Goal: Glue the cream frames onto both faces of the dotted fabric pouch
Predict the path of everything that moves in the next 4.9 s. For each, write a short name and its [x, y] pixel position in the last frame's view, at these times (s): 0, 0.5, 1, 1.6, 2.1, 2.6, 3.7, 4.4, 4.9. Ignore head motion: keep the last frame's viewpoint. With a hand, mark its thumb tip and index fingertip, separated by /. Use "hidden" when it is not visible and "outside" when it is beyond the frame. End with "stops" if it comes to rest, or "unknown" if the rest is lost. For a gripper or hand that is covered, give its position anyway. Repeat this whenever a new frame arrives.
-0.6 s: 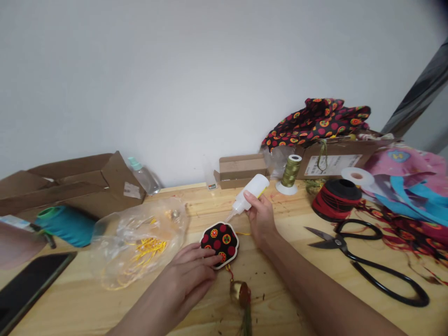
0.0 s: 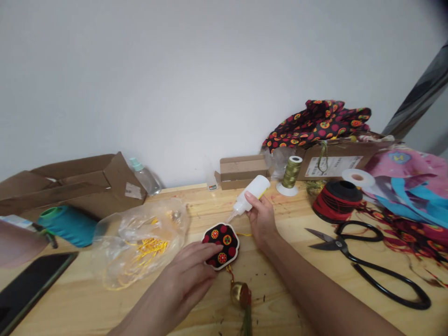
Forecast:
white plastic glue bottle: [251, 194] [250, 190] [248, 206] [244, 212] [244, 211] [244, 211] [244, 212] [243, 208] [246, 208]
left hand: [211, 276]/[218, 276] [212, 271]/[218, 274] [198, 255]/[205, 258] [205, 270]/[210, 269] [204, 269]/[211, 272] stops
right hand: [246, 192]/[249, 192] [243, 190]/[247, 188] [230, 223]/[244, 208] [229, 230]/[241, 215] [228, 228]/[240, 215] [228, 227]/[240, 214] [229, 229]/[239, 219] [229, 225]/[241, 212] [232, 219]/[244, 208]

